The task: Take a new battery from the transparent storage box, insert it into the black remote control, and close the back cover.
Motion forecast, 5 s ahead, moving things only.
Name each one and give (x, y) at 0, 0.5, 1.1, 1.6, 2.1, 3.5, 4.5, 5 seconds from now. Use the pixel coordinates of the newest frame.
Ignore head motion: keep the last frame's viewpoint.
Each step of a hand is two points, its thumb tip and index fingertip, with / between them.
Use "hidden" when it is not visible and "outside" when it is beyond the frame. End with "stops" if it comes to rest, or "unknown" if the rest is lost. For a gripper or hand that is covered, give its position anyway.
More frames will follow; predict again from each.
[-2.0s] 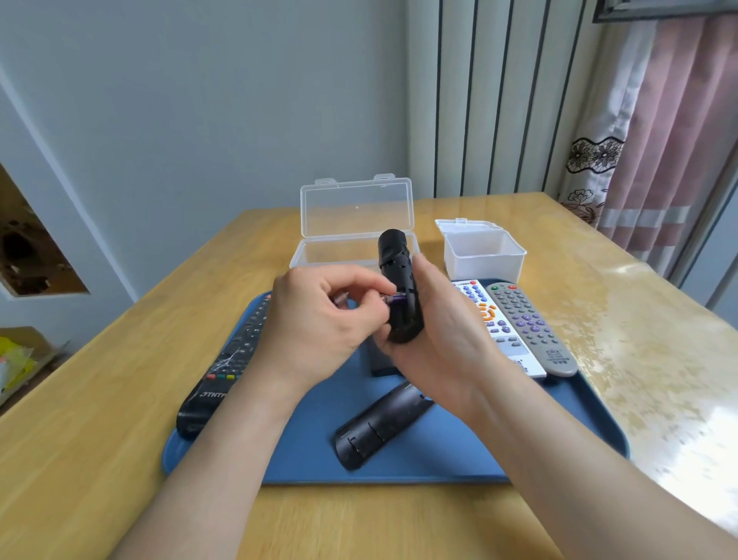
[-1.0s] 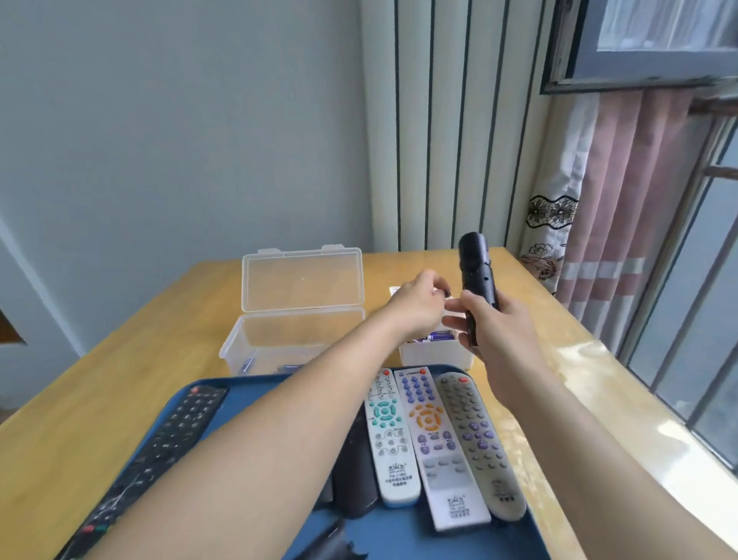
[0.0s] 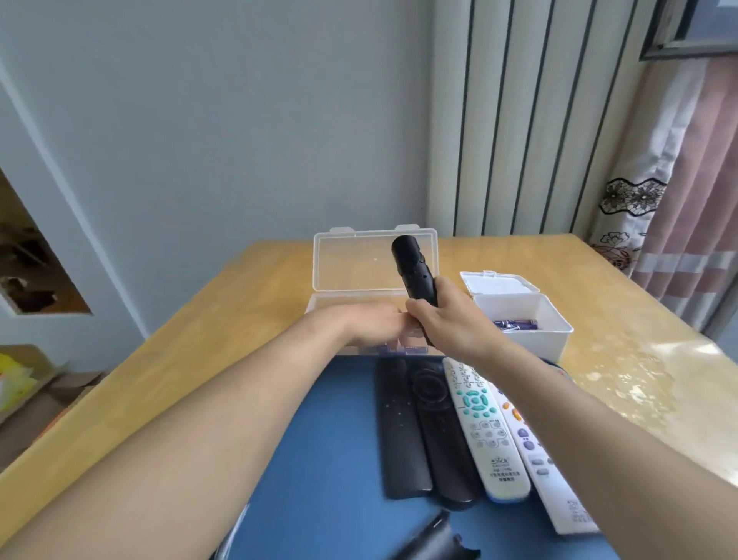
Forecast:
slim rounded black remote: (417, 281) (407, 276) (390, 287) (417, 267) (442, 270) (471, 335) (444, 334) (411, 338)
purple battery: hidden hidden (358, 313) (391, 323) (425, 318) (413, 380) (431, 393) (435, 405)
left hand: (426, 324)/(412, 349) (426, 322)/(407, 357) (356, 323)/(362, 317) (386, 323)/(379, 330) (429, 297)/(429, 319) (404, 390)/(414, 355) (427, 409)/(432, 368) (427, 429)/(425, 389)
right hand: (408, 300)/(419, 300) (410, 296)/(416, 293) (392, 309)/(395, 300) (419, 289)/(418, 283) (418, 284)/(428, 286) (474, 343)/(446, 352) (448, 356)/(424, 358) (411, 390)/(397, 373)

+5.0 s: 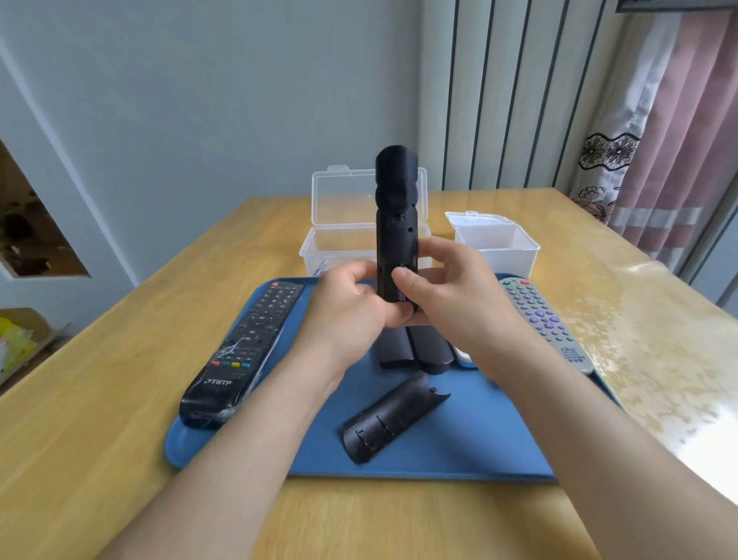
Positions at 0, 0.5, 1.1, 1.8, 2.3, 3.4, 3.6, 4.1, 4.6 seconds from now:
slim rounded black remote: (397, 229) (416, 258) (408, 253) (396, 258) (396, 245) (439, 243) (418, 252) (414, 254) (403, 258)
curved black battery cover: (392, 417) (392, 417) (392, 417) (392, 417) (392, 417) (394, 361) (372, 261) (411, 287) (400, 292)
purple battery: (417, 289) (420, 302) (409, 302) (397, 304) (396, 295) (442, 286) (423, 292) hidden hidden
purple battery: (381, 300) (393, 301) (387, 288) (379, 272) (386, 284) (431, 281) (413, 289) hidden hidden
left hand: (410, 304)/(408, 273) (386, 296)/(392, 260) (384, 283)/(397, 279) (375, 242)/(378, 233) (387, 254)/(380, 245) (415, 348)/(409, 346) (369, 262)/(378, 247) (404, 336)/(398, 243) (433, 328)/(403, 241)
right hand: (397, 271)/(385, 257) (413, 279)/(398, 273) (402, 272)/(394, 265) (391, 275)/(380, 267) (392, 265)/(388, 256) (423, 279)/(426, 256) (404, 287)/(401, 262) (399, 266)/(388, 267) (397, 269)/(380, 261)

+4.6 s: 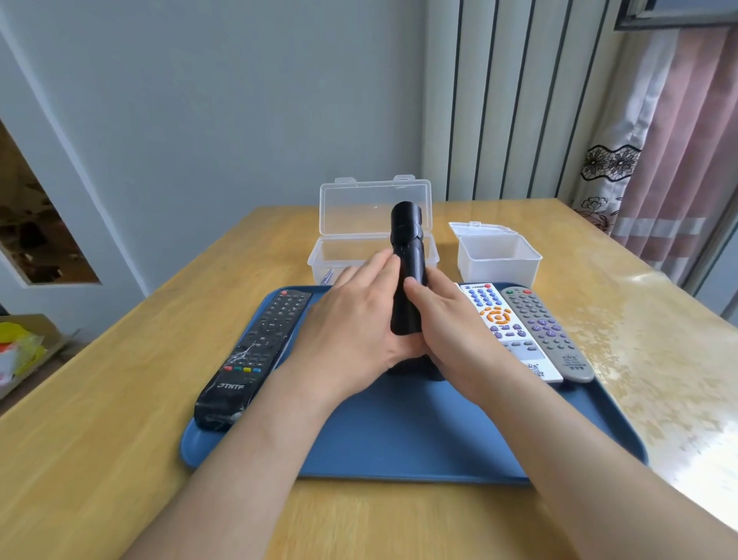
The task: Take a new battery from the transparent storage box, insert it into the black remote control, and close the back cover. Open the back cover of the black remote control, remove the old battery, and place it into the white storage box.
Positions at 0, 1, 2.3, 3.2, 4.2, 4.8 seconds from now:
slim rounded black remote: (408, 268) (416, 277) (373, 283) (353, 333) hidden hidden
plastic-wrapped black remote: (254, 357) (254, 357) (254, 357) (254, 357) (340, 267) (407, 245)
left hand: (437, 335)/(408, 251) (445, 335)/(415, 244) (409, 350)/(380, 236) (330, 307)/(341, 281) (336, 248)/(352, 244) (406, 251)/(404, 205)
right hand: (403, 278)/(386, 270) (419, 278)/(408, 291) (381, 286)/(361, 297) (352, 363)/(349, 313) (354, 288)/(328, 303) (402, 291)/(360, 283)

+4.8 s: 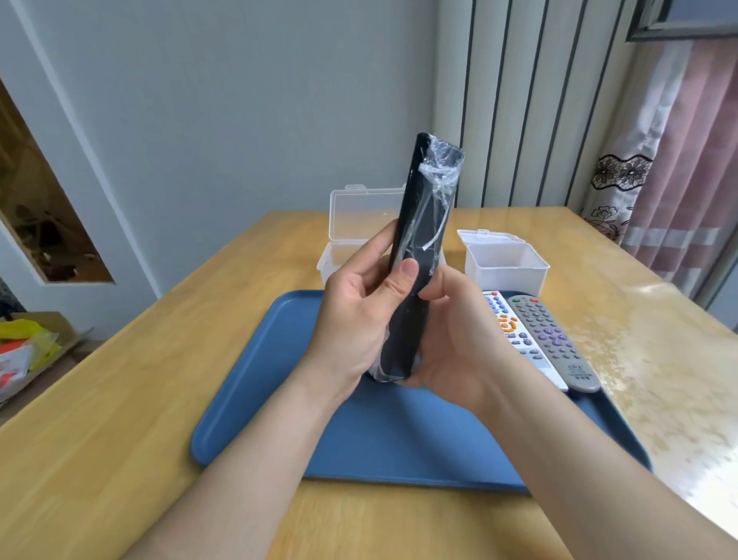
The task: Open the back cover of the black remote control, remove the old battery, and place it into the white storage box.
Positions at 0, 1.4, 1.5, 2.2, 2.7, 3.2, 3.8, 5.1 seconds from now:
plastic-wrapped black remote: (417, 256) (426, 252) (430, 253) (422, 268) (403, 268) (417, 262) (373, 266) (399, 298)
purple battery: hidden (422, 299) (424, 298) (417, 308) (402, 302) (414, 305) hidden hidden
purple battery: hidden (431, 299) (434, 298) (426, 306) hidden hidden hidden (431, 281)
left hand: (416, 259)/(414, 215) (430, 310)/(427, 274) (430, 314)/(432, 269) (430, 314)/(424, 277) (421, 310)/(416, 268) (427, 301)/(416, 284) (396, 280)/(388, 222) (427, 295)/(412, 280)
right hand: (411, 298)/(369, 289) (458, 240)/(407, 264) (459, 238)/(411, 263) (445, 245)/(404, 268) (432, 249)/(390, 281) (444, 244)/(401, 265) (415, 320)/(389, 283) (434, 271)/(413, 267)

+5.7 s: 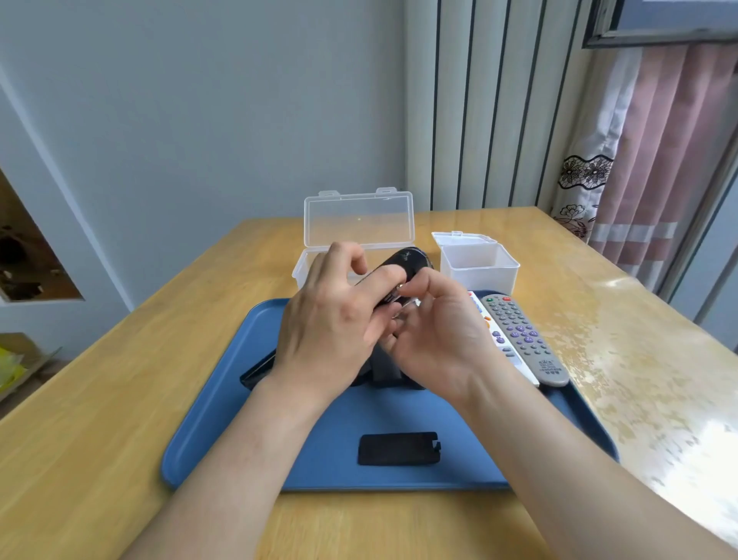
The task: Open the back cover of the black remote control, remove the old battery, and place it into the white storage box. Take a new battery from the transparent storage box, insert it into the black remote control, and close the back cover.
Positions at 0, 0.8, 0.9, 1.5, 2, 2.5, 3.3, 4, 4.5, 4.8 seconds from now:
plastic-wrapped black remote: (363, 303) (371, 387) (371, 387) (371, 387) (371, 387) (371, 387) (371, 387) (373, 299) (336, 278) (337, 275)
purple battery: (395, 293) (463, 289) hidden hidden hidden hidden hidden hidden hidden hidden
purple battery: hidden hidden hidden (393, 283) (380, 278) (365, 273) (388, 286) (344, 251) (387, 285) (389, 277)
purple battery: hidden (308, 287) (308, 287) (308, 287) (308, 287) (312, 284) (315, 277) (321, 263) hidden hidden
left hand: (388, 301)/(390, 271) (445, 260)/(463, 272) (455, 242)/(485, 245) (360, 239)/(388, 235) (317, 267)/(326, 269) (319, 278)/(322, 273) (382, 270)/(375, 273) (388, 245)/(382, 249) (387, 285)/(383, 270) (384, 281)/(381, 268)
right hand: (393, 298)/(385, 290) (468, 270)/(439, 276) (494, 247)/(470, 247) (428, 232)/(412, 227) (381, 294)/(365, 285) (358, 267)/(354, 277) (387, 276)/(391, 273) (394, 325)/(406, 277) (384, 308)/(401, 263) (380, 304)/(400, 263)

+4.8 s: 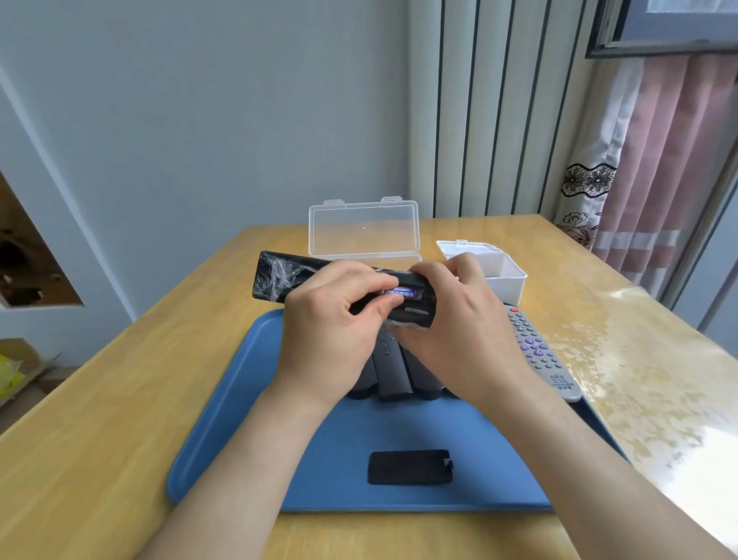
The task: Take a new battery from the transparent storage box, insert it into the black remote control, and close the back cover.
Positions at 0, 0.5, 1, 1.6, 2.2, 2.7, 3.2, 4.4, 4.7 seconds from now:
plastic-wrapped black remote: (344, 286) (333, 287) (341, 307) (339, 311) (369, 253) (392, 265) (423, 263) (410, 254) (399, 244)
purple battery: (400, 292) (399, 300) (384, 317) (391, 300) (398, 282) (409, 315) (434, 297) (419, 299) (416, 303)
purple battery: hidden hidden hidden hidden hidden hidden (361, 261) (408, 294) (396, 298)
left hand: (393, 295)/(391, 282) (386, 288)/(379, 301) (380, 308)/(368, 271) (379, 319)/(374, 262) (383, 268)/(382, 282) (377, 280)/(402, 282) (371, 274)/(371, 245) (414, 309)/(397, 273) (406, 318)/(382, 274)
right hand: (388, 317)/(408, 275) (384, 318)/(397, 283) (384, 353)/(389, 309) (373, 322)/(372, 316) (395, 295)/(386, 287) (399, 281)/(386, 285) (422, 280)/(404, 280) (420, 269)/(397, 265) (402, 278)/(391, 279)

